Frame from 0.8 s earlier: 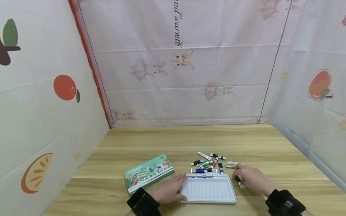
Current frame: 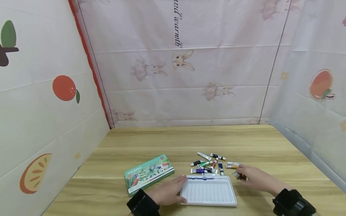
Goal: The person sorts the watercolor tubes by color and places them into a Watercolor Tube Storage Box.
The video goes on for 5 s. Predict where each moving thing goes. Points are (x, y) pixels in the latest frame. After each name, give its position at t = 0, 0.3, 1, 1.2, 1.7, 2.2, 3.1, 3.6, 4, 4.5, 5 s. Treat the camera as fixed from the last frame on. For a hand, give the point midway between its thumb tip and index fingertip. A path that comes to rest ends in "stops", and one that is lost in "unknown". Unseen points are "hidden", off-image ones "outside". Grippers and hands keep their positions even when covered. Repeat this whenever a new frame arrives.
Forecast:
white plastic tube tray: (209, 191) (209, 191) (209, 190) (209, 190) (208, 191) (208, 191) (208, 182) stops
dark brown paint tube: (241, 176) (231, 180) (227, 189) (227, 191) (227, 194) (227, 193) (225, 184) stops
right hand: (236, 180) (226, 180) (219, 186) (219, 187) (221, 181) (222, 195) (220, 185) (226, 166) (232, 164) stops

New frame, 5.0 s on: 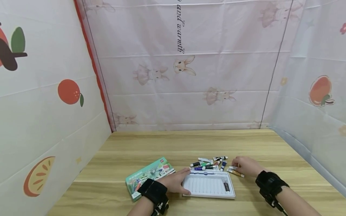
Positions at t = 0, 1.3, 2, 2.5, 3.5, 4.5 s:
white paint tube: (234, 167) (222, 186) stops
right hand: (231, 169) (215, 186) stops

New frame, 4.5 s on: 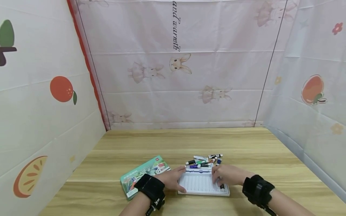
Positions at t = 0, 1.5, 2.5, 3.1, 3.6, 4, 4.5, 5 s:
right hand: (213, 185) (216, 182) (212, 184) (221, 167) (227, 169) (224, 168) unknown

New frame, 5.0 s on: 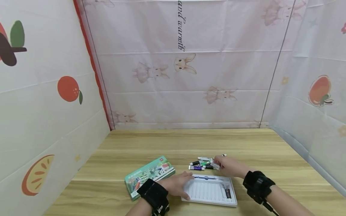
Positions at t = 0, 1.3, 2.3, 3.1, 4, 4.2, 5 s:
white paint tube: (215, 166) (221, 189) stops
right hand: (214, 167) (214, 187) (216, 194) (214, 189) unknown

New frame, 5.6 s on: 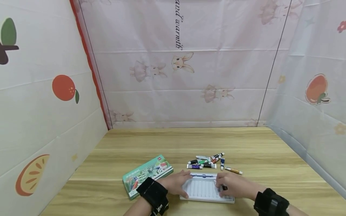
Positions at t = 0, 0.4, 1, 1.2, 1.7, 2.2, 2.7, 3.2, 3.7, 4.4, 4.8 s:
white paint tube: (203, 157) (203, 157) (203, 157) (203, 157) (203, 157) (200, 158) (201, 165) (211, 191) stops
right hand: (215, 192) (213, 189) (214, 191) (213, 188) (201, 157) (198, 158) (199, 166) (208, 193) (210, 194) (210, 194) (210, 191)

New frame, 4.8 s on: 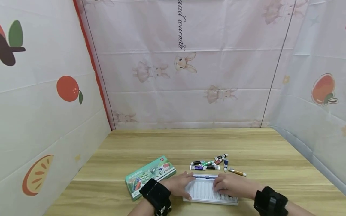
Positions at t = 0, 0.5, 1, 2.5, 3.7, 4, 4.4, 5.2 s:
white plastic tube tray: (210, 190) (210, 189) (211, 189) (215, 196) (215, 189) (215, 187) hidden hidden
ochre paint tube: (237, 172) (237, 172) (237, 172) hidden (218, 187) stops
right hand: (214, 193) (214, 193) (216, 185) unknown

